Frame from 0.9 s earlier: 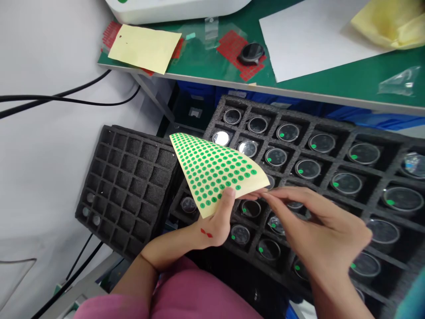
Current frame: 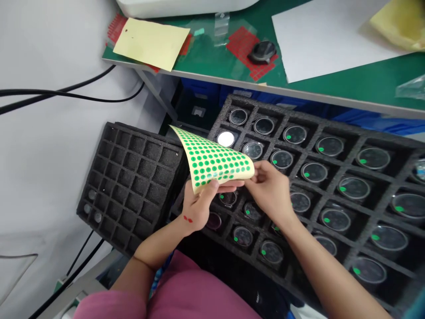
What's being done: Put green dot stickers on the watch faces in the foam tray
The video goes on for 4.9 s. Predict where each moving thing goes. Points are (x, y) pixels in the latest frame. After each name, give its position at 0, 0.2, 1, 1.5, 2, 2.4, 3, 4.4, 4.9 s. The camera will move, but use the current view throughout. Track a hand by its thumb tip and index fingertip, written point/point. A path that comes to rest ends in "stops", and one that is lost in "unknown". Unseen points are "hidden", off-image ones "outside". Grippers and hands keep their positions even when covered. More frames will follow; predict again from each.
green dot sticker sheet: (212, 161) (224, 168) (206, 150) (198, 159) (212, 163) (215, 165) (216, 158) (172, 155) (174, 156)
left hand: (220, 176)/(235, 179) (235, 184)/(251, 189) (209, 168)/(220, 169) (201, 164)/(212, 169) (226, 182)/(239, 191) (229, 186)/(244, 188) (223, 176)/(238, 182) (170, 156)/(185, 164) (177, 161)/(192, 170)
right hand: (244, 175)/(249, 175) (260, 190)/(259, 188) (268, 169)/(265, 175) (247, 151)/(249, 153) (241, 183)/(238, 182) (243, 188)/(241, 189) (259, 129)/(259, 132) (204, 206)/(203, 211) (190, 204)/(189, 209)

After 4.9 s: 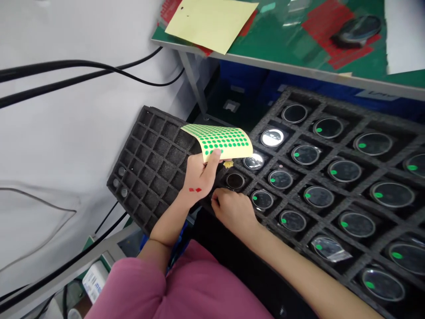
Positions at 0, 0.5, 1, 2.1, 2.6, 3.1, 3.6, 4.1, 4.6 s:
green dot sticker sheet: (219, 142) (248, 154) (261, 155) (216, 141) (237, 149) (253, 151) (211, 132) (234, 144) (259, 152)
left hand: (223, 147)/(233, 160) (259, 172)/(253, 194) (276, 180)/(266, 207) (215, 145)/(226, 163) (233, 156)/(223, 181) (257, 172)/(254, 195) (188, 138)/(205, 152) (217, 146)/(227, 164) (260, 175)/(259, 195)
right hand: (216, 196)/(214, 201) (274, 183)/(269, 179) (279, 188)/(276, 187) (235, 181)/(233, 184) (260, 171)/(266, 173) (267, 177)/(259, 181) (258, 158)/(256, 163) (258, 153)/(263, 150) (266, 175)/(263, 172)

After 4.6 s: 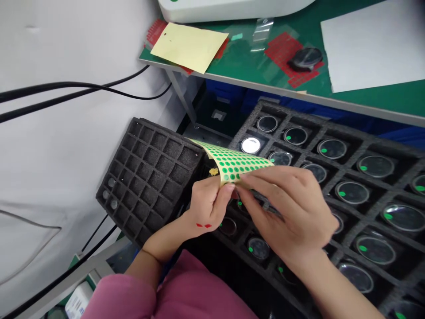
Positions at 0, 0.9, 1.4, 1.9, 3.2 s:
green dot sticker sheet: (232, 163) (193, 143) (207, 145) (225, 159) (228, 163)
left hand: (233, 185)/(235, 202) (168, 160)/(193, 163) (181, 158)/(202, 158) (215, 171)/(226, 185) (236, 192)/(237, 195)
right hand: (239, 184)/(235, 181) (260, 154)/(259, 158) (248, 149)/(246, 152) (250, 161)/(249, 162) (244, 190)/(237, 193)

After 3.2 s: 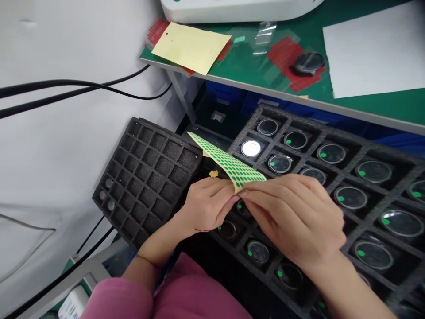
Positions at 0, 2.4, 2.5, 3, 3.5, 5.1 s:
green dot sticker sheet: (229, 166) hidden (208, 204) stops
black foam tray of watch faces: (309, 211) (300, 214) (297, 214) (311, 207) (381, 240) hidden
right hand: (247, 195)/(240, 198) outside outside outside outside unknown

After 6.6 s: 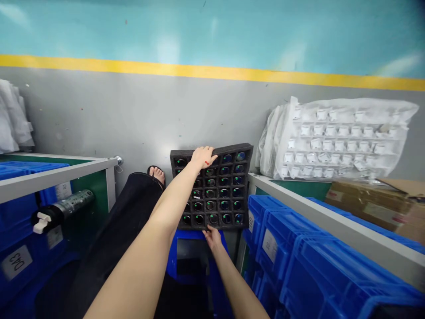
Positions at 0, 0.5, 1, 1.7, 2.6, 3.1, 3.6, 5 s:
black foam tray of watch faces: (212, 188) (213, 186) (218, 198) (218, 198) (218, 198) (218, 198) (218, 198) hidden
left hand: (217, 155)/(213, 151) (195, 149)/(190, 141) (188, 173)/(184, 168) unknown
right hand: (209, 220)/(208, 221) (214, 219)/(213, 221) (232, 195)/(233, 196) unknown

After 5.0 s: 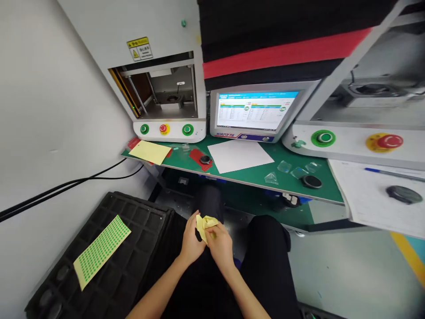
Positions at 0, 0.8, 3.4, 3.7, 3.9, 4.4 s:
crumpled yellow cloth: (205, 226) (227, 239) hidden hidden (242, 257) (244, 276)
clear plastic film strip: (185, 148) (185, 148) hidden hidden (231, 246) hidden
left hand: (204, 234)/(199, 213) (215, 249)/(217, 256) (189, 162)/(189, 163) (206, 192)/(204, 191) (227, 239)/(220, 234) (234, 262)/(233, 261)
right hand: (209, 230)/(205, 234) (216, 245)/(217, 245) unknown

